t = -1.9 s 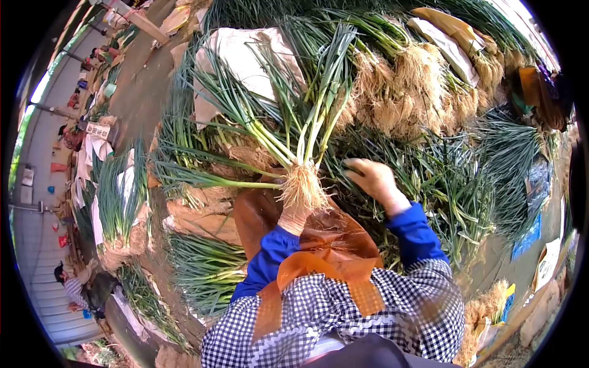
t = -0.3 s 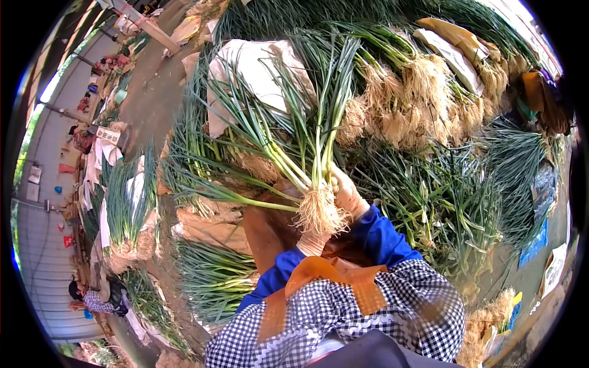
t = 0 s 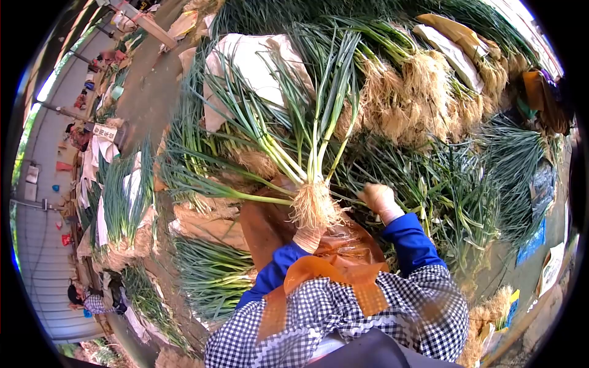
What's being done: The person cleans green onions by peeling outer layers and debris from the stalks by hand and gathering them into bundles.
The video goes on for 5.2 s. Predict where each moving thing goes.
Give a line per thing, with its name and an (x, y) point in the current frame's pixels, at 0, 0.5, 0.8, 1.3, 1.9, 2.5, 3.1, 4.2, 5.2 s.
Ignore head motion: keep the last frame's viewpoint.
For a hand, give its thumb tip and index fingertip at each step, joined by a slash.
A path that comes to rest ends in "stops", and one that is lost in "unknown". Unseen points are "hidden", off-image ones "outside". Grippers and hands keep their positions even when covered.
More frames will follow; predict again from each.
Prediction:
large bunch of green onions: (302, 158) (301, 160) (302, 160) (296, 158) (209, 187) (226, 244) (190, 250) (145, 230) (238, 293)
left hand: (325, 192)/(325, 186) (328, 196)/(324, 188) (305, 190)/(317, 186) (316, 196)/(313, 188) (169, 246)/(176, 206) (211, 309)/(214, 270) (162, 301)/(157, 266) (71, 267)/(65, 242) (260, 293)/(260, 286)
right hand: (356, 195)/(366, 193) (340, 207)/(348, 210) (332, 182)/(333, 179) (341, 145)/(346, 135) (431, 154)/(434, 146) (279, 145)/(273, 151) (367, 142)/(367, 133) (280, 205)/(273, 202) (372, 186)/(374, 186)

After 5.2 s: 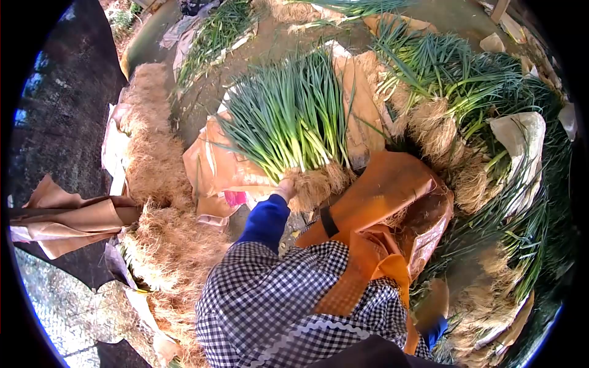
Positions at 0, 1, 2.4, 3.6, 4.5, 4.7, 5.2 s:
small bunch of green onions: hidden (532, 277) (488, 269) (483, 275) (535, 215) (524, 217) (488, 254)
left hand: (295, 170)/(302, 167) (343, 148)/(342, 150) (442, 276)/(446, 274) (438, 277)/(448, 271) (503, 234)/(504, 236) (488, 240)/(487, 243) (445, 278)/(448, 276)
right hand: (435, 280)/(432, 279) (516, 279)/(516, 282) (446, 302)/(440, 308) (442, 282)/(441, 289) (496, 305)/(501, 309) (515, 301)/(513, 307) (462, 288)/(457, 288)

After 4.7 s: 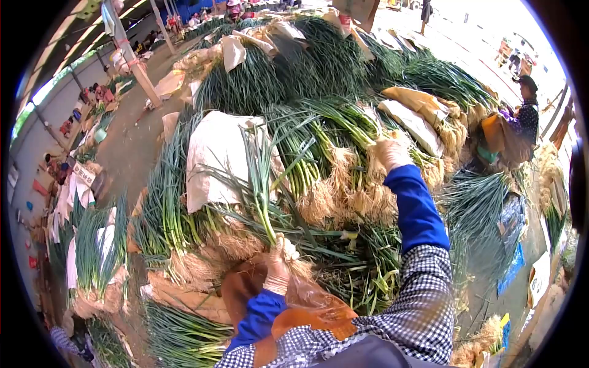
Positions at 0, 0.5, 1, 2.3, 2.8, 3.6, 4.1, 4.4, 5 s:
small bunch of green onions: (261, 189) (310, 215) (308, 221) (312, 217) (306, 221) (305, 220) (302, 224) (304, 226) (308, 227)
left hand: (279, 238)/(283, 237) (328, 267)/(329, 260) (321, 265)/(324, 260) (313, 266)/(318, 267) (311, 264)/(318, 263) (314, 267)/(320, 265) (310, 266)/(309, 259) (315, 267)/(312, 259) (318, 270)/(315, 263)
right hand: (371, 148)/(380, 147) (336, 250)/(339, 251) (341, 258)/(344, 261) (336, 235)/(328, 243) (346, 280)/(353, 275) (319, 238)/(319, 241) (327, 268)/(330, 274) (342, 263)/(351, 264) (318, 295)/(325, 295)

